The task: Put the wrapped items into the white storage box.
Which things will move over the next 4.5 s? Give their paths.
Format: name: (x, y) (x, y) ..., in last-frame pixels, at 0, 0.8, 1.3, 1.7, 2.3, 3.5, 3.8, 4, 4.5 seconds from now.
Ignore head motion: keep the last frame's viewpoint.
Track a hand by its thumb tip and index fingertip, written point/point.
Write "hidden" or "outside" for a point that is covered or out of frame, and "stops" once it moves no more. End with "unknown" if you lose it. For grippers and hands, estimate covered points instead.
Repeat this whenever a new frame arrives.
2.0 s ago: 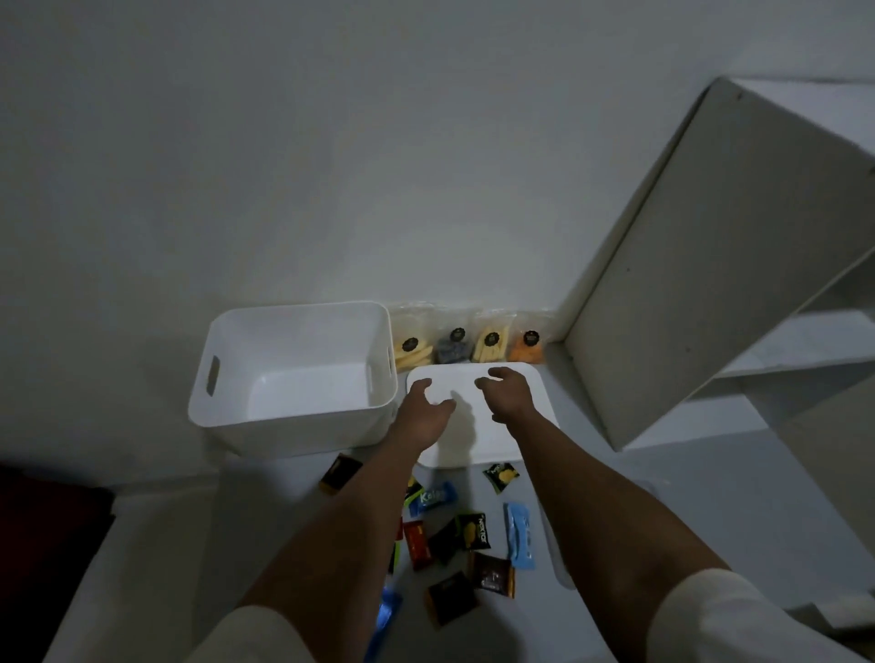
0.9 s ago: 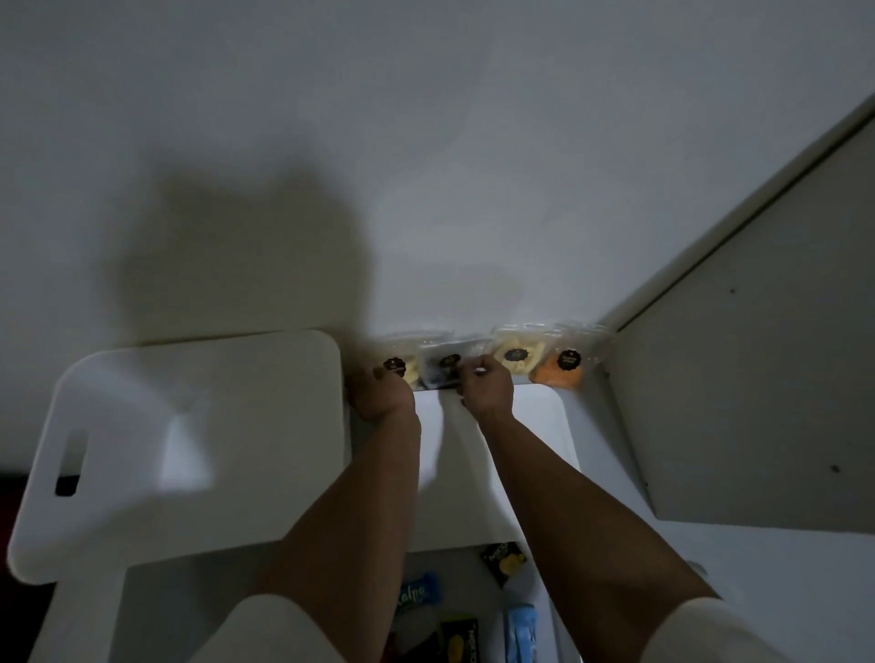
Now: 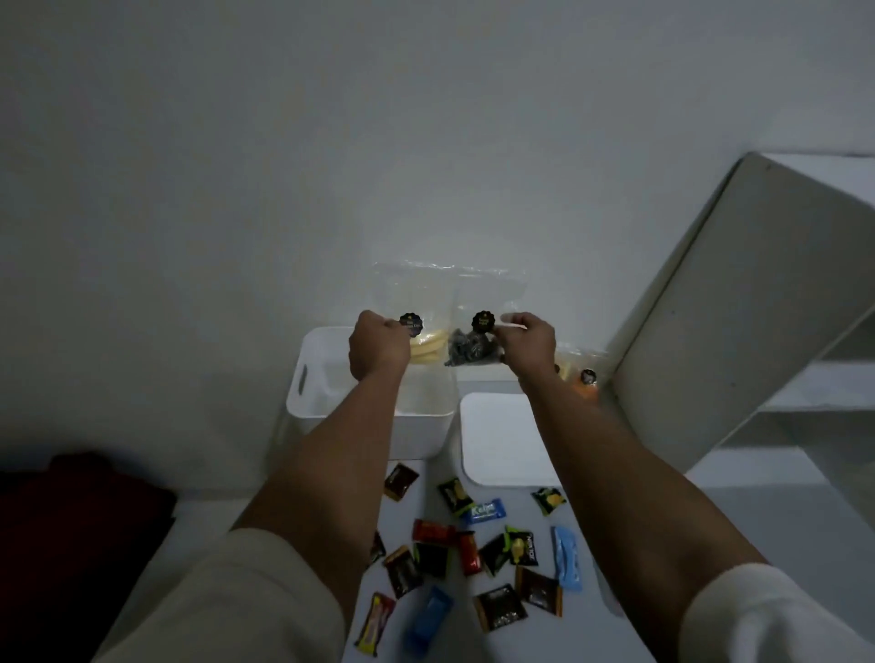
clear bag of yellow snack sticks: (417, 325) (357, 375) (346, 376) (339, 380) stops
clear bag of dark snacks: (479, 328) (391, 367) (386, 374) stops
clear bag of pale yellow snacks: (562, 369) (562, 369) (562, 369) (562, 369) (562, 369) (564, 346) (536, 323) (474, 322) (379, 364)
clear bag of orange snacks: (587, 383) (587, 383) (587, 383) (587, 383) (587, 383) (605, 352) (591, 325) (539, 316) (416, 350)
left hand: (383, 323)/(384, 327) (333, 370)/(336, 378) (342, 365)/(327, 378) (373, 354)/(378, 362) (532, 379)/(532, 378) (550, 338)/(553, 343) (518, 313)/(523, 319) (453, 312)/(459, 317) (356, 354)/(363, 355)
right hand: (491, 333)/(495, 324) (409, 363)/(405, 364) (399, 371)/(411, 373) (431, 351)/(436, 348) (603, 388)/(600, 391) (627, 357)/(622, 357) (617, 327)/(610, 327) (567, 314)/(558, 316) (436, 335)/(430, 343)

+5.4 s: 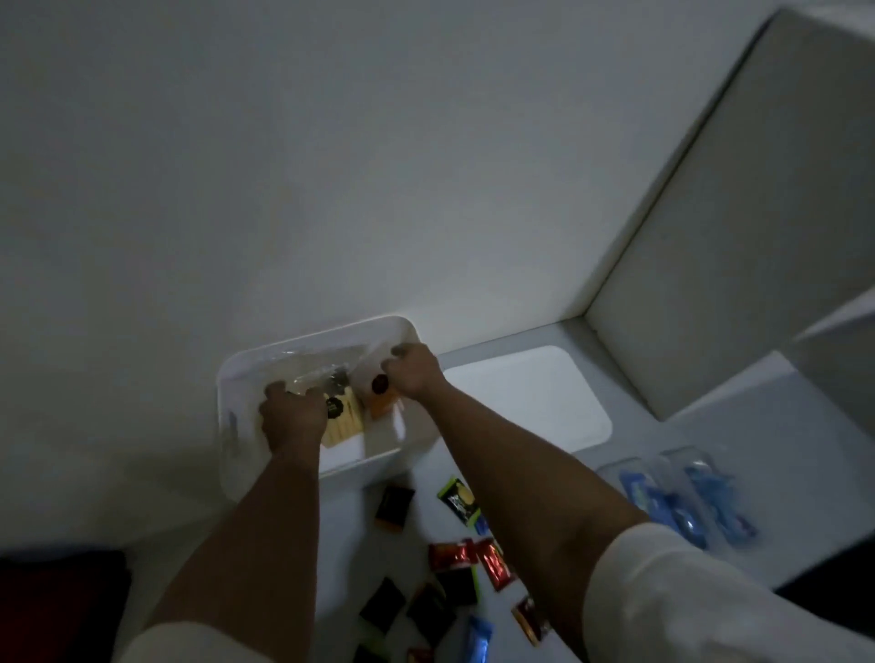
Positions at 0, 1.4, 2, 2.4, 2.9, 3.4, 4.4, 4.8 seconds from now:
clear bag of pale yellow snacks: (338, 410) hidden (308, 410) stops
clear tub of blue and red wrapped snacks: (654, 502) (683, 517) (681, 512) (706, 530) (712, 529) (614, 441) (380, 416) (371, 424)
clear tub of light blue wrapped snacks: (715, 498) (705, 498) (717, 480) (694, 488) (685, 502) (593, 412) (375, 397) (366, 401)
left hand: (314, 391)/(284, 387) (668, 501)/(632, 481) (675, 503)/(627, 491) (667, 476)/(649, 497) (681, 498)/(656, 508) (590, 412)/(573, 423) (366, 408)/(361, 421) (366, 425)/(360, 429)
right hand: (389, 366)/(397, 352) (773, 495)/(770, 493) (781, 487)/(770, 490) (748, 486)/(745, 493) (740, 513)/(725, 497) (634, 409)/(610, 370) (392, 408)/(406, 390) (378, 434)/(390, 402)

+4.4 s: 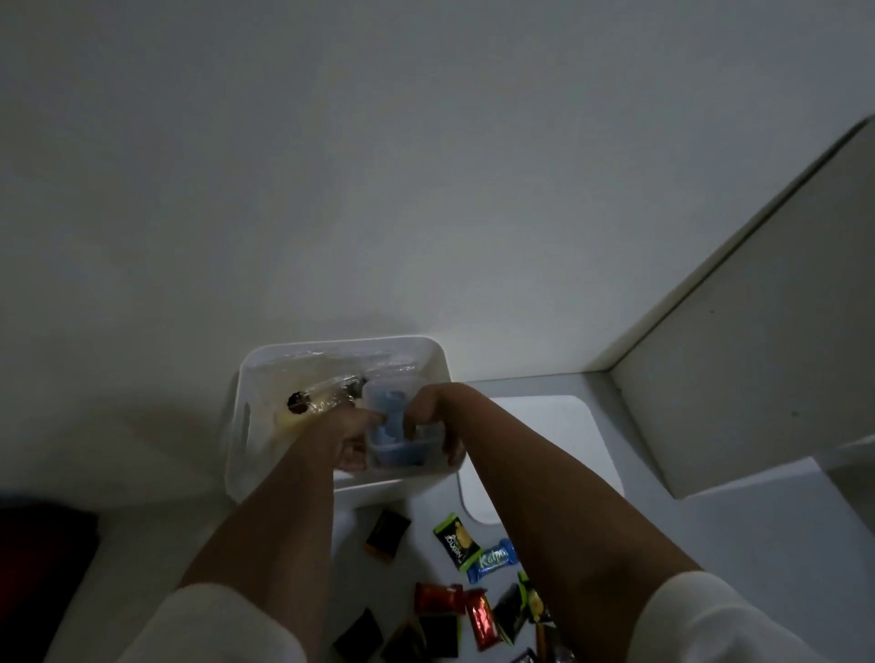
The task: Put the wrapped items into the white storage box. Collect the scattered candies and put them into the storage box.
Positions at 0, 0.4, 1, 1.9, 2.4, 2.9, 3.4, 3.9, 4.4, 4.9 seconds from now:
clear tub of light blue wrapped snacks: (398, 418) (386, 421) (405, 439) stops
handful of blue, black and green candies: outside outside outside outside outside outside (439, 661) (444, 639) (462, 634) (483, 616)
handful of red, black and light blue candies: (534, 615) (534, 615) (534, 615) (534, 615) (507, 606) (507, 628) (501, 624) (488, 619) (493, 610) (535, 607)
left hand: (386, 428)/(376, 439) (381, 445)/(374, 447) (418, 446)/(418, 451) outside outside/(427, 642) outside/(422, 629) outside/(432, 624) outside/(455, 636) outside/(481, 593) (486, 662)/(485, 625)
right hand: (415, 435)/(429, 417) (392, 457)/(409, 425) (530, 450)/(527, 440) outside/(559, 616) outside/(483, 631) outside/(493, 601) outside/(488, 606) (492, 657)/(490, 627) (502, 649)/(498, 625) (536, 654)/(537, 617)

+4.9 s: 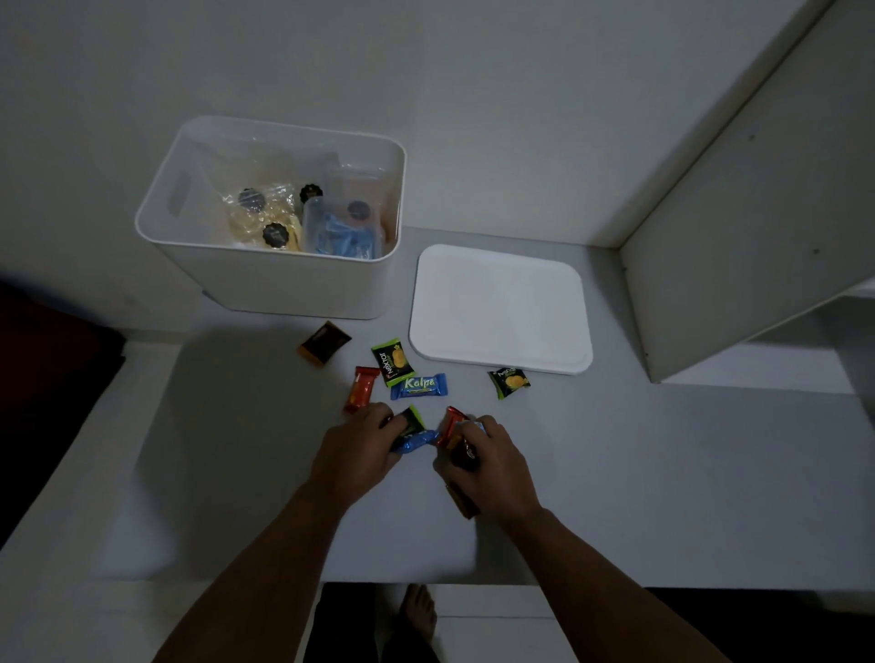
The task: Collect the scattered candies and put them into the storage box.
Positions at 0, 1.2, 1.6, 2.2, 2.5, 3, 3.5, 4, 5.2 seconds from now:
handful of blue, black and green candies: (403, 432) (234, 186) (245, 247) stops
handful of red, black and light blue candies: (462, 440) (303, 178) (291, 210) (276, 251) stops
handful of red and brown candies: (361, 388) (361, 388) (361, 388) (361, 388) (365, 401) (364, 382) (365, 378) (356, 353) (380, 360)
handful of blue Kalpa bar and dark candies: (418, 385) (418, 385) (418, 385) (418, 385) (418, 385) (400, 382) (399, 392) (409, 389) (445, 388)
left hand: (392, 464)/(399, 434) (213, 177)/(201, 172) (227, 190)/(222, 174) (382, 517)/(354, 424) (407, 442)/(366, 363) (391, 412)/(367, 346) (364, 386)/(363, 369) (353, 359)/(360, 342) (378, 368)/(378, 363)
right hand: (439, 463)/(452, 436) (258, 174)/(263, 157) (287, 182)/(284, 162) (436, 534)/(494, 437) (438, 437)/(496, 372) (383, 414)/(419, 346) (386, 388)/(399, 373) (390, 386)/(409, 381) (429, 373)/(453, 373)

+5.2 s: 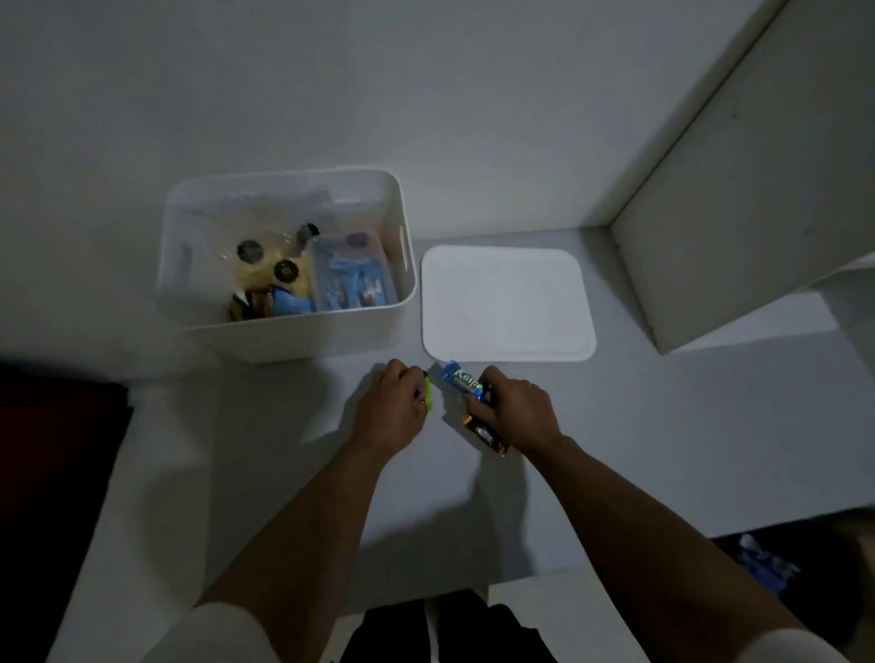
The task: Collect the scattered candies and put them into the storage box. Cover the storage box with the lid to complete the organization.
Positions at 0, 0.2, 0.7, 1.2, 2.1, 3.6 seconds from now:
handful of red and brown candies: (414, 390) (389, 326) (226, 253) hidden hidden hidden
black and green candy packet: (427, 392) (406, 317) (325, 313) (254, 310) (254, 310) hidden
handful of blue Kalpa bar and dark candies: (477, 401) (468, 300) (291, 245) (291, 255) (293, 273) hidden
white rectangular box lid: (506, 303) (506, 303) (506, 303) (506, 303) (510, 314) (274, 247)
left hand: (416, 401)/(416, 397) (396, 341)/(394, 333) (236, 239)/(218, 226) (365, 215)/(359, 209) (476, 325)/(427, 315) (141, 278)/(152, 263)
right hand: (466, 397)/(487, 390) (458, 299)/(481, 301) (254, 235)/(277, 223) (440, 214)/(430, 215) (589, 315)/(591, 315) (392, 252)/(388, 251)

